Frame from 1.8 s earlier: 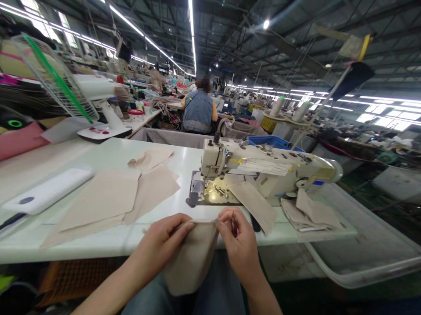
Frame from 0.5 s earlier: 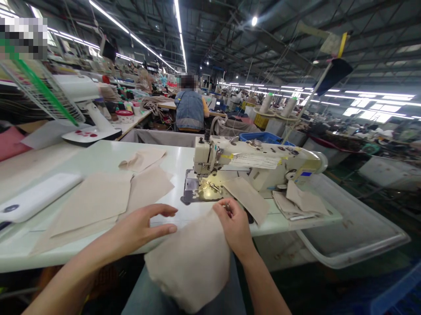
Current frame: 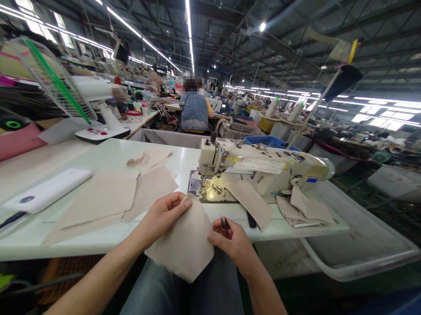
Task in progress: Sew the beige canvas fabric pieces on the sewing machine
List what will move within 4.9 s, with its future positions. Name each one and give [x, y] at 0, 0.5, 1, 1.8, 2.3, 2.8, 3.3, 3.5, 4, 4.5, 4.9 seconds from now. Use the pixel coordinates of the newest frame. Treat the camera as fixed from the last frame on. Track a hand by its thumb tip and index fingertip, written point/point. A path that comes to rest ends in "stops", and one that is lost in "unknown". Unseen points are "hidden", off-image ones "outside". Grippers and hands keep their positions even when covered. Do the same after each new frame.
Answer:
beige canvas pouch piece: [184, 241] [181, 239] [197, 235] [199, 248] [202, 246] [198, 258] [165, 238] [172, 210] [183, 215] [174, 197] [172, 196]
small thread snips: [226, 227] [225, 225] [232, 218] [233, 224] [242, 234] [244, 232] [217, 232] [208, 224] [212, 223] [207, 217] [206, 214]
left hand: [194, 200]/[188, 208] [188, 199]/[186, 205] [186, 233]/[199, 222] [197, 211]/[195, 218] [187, 206]/[185, 214] [198, 210]/[196, 218] [189, 184]/[185, 192] [201, 187]/[196, 190] [203, 194]/[202, 198] [203, 195]/[205, 195] [201, 193]/[203, 193]
right hand: [207, 233]/[210, 232] [204, 234]/[209, 226] [220, 209]/[214, 225] [221, 229]/[214, 231] [232, 220]/[229, 226] [236, 217]/[231, 226] [200, 229]/[201, 240] [197, 220]/[197, 232] [212, 221]/[205, 217] [205, 216]/[201, 212] [205, 214]/[200, 208]

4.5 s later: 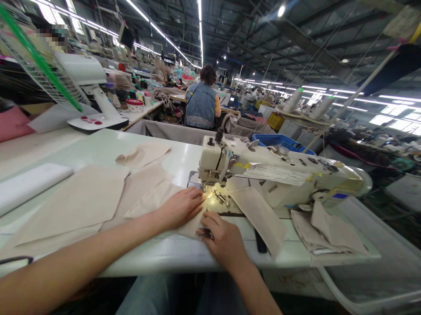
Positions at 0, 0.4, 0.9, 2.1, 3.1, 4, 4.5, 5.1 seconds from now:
beige canvas pouch piece: [168, 206] [166, 203] [165, 203] [165, 200] [169, 202] [169, 199] [170, 193] [173, 185]
small thread snips: [205, 234] [205, 229] [205, 229] [205, 229] [204, 242] [206, 234] [206, 223] [205, 213]
left hand: [203, 205]/[205, 203] [201, 202]/[203, 201] [201, 203]/[202, 202] [202, 202]/[203, 201] [194, 229]/[200, 227] [195, 228]/[200, 224] [196, 220]/[199, 218] [198, 210]/[200, 209]
right hand: [203, 232]/[199, 226] [204, 228]/[198, 220] [204, 227]/[198, 219] [205, 228]/[199, 218] [207, 241]/[197, 228] [211, 237]/[198, 227] [211, 227]/[199, 219] [209, 216]/[200, 209]

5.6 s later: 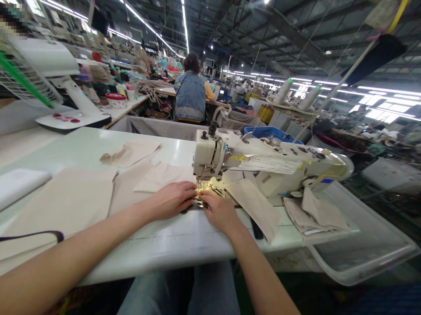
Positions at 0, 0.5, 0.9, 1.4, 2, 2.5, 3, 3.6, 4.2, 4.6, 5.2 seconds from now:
beige canvas pouch piece: [168, 179] [168, 179] [169, 179] [169, 177] [171, 173] [171, 171] [170, 171] [165, 172] [152, 227] [166, 236] [167, 261]
small thread snips: [201, 204] [201, 205] [201, 204] [202, 205] [204, 206] [204, 205] [204, 206] [205, 205] [223, 217] [221, 218] [220, 214]
left hand: [195, 200]/[198, 199] [195, 206]/[198, 205] [197, 205]/[198, 205] [196, 202]/[197, 202] [197, 197]/[198, 197] [197, 193]/[199, 193] [197, 191]/[200, 192] [186, 187]/[188, 190] [180, 239]/[181, 244] [184, 200]/[186, 202] [193, 211]/[189, 213]
right hand: [205, 205]/[196, 200] [205, 204]/[200, 201] [205, 204]/[200, 200] [206, 206]/[200, 199] [206, 207]/[201, 201] [206, 208]/[201, 199] [206, 208]/[201, 199] [207, 206]/[202, 200] [212, 213]/[209, 226] [211, 215]/[208, 223] [209, 216]/[211, 226]

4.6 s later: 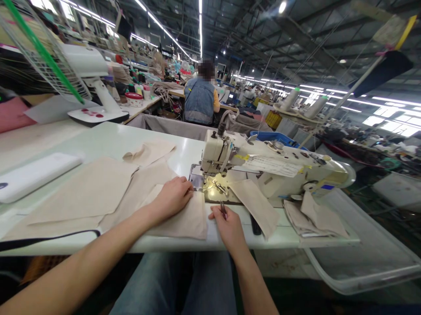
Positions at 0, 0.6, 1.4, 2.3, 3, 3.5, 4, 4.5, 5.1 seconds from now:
beige canvas pouch piece: [174, 219] [176, 235] [182, 244] [257, 208] stops
beige canvas sheet: [142, 184] [142, 184] [142, 184] [136, 189] [100, 179] [138, 204] [171, 214] [176, 185] [172, 257]
small thread snips: [223, 211] [222, 207] [227, 216] [286, 220] [223, 235] [217, 227] [210, 219] [232, 188] [229, 289]
left hand: [191, 192]/[192, 194] [199, 200]/[195, 203] [203, 210]/[197, 214] [139, 210]/[141, 205] [99, 148]/[100, 152] [150, 188]/[150, 193] [165, 224]/[167, 231] [166, 184]/[168, 189] [138, 264]/[160, 259]
right hand: [214, 207]/[211, 214] [212, 207]/[213, 217] [212, 214]/[212, 222] [275, 214]/[278, 212] [212, 223]/[210, 226] [207, 218]/[200, 218] [187, 224]/[197, 199] [217, 180]/[217, 188] [213, 284]/[203, 282]

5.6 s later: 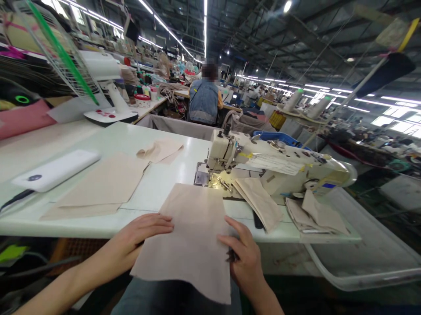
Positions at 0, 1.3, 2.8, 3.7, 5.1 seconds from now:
beige canvas sheet: [191, 238] [190, 230] [189, 208] stops
small thread snips: [232, 255] [232, 239] [225, 214] [223, 216] [220, 212]
left hand: [158, 242]/[174, 233] [157, 232]/[170, 224] [162, 204]/[161, 198] [162, 204]/[168, 205] [168, 205]/[166, 208]
right hand: [229, 246]/[217, 241] [231, 240]/[219, 238] [214, 210]/[213, 213] [212, 211]/[212, 214] [214, 208]/[211, 207]

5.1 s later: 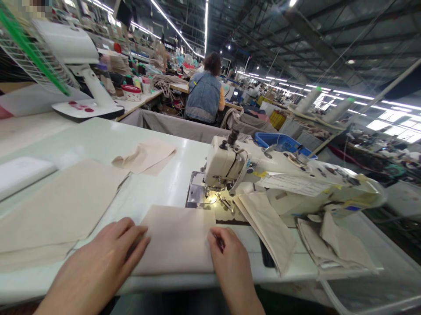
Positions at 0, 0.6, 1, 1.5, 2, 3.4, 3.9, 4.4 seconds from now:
beige canvas sheet: [178, 240] [185, 237] [168, 216] [166, 211] [166, 209] [167, 206] stops
small thread snips: [220, 242] [212, 234] [206, 219] [207, 219] [207, 217] [208, 215] [219, 238] [211, 255]
left hand: [149, 239]/[148, 238] [190, 230]/[187, 215] [193, 210]/[189, 191] [202, 217]/[207, 202] [202, 215]/[206, 200] [202, 213]/[208, 201] [201, 249]/[210, 238] [199, 251]/[206, 241]
right hand: [213, 237]/[208, 234] [215, 240]/[206, 227] [206, 221]/[200, 212] [211, 220]/[201, 209] [210, 219]/[202, 207] [211, 218]/[201, 208] [224, 243]/[208, 225] [222, 259]/[202, 234]

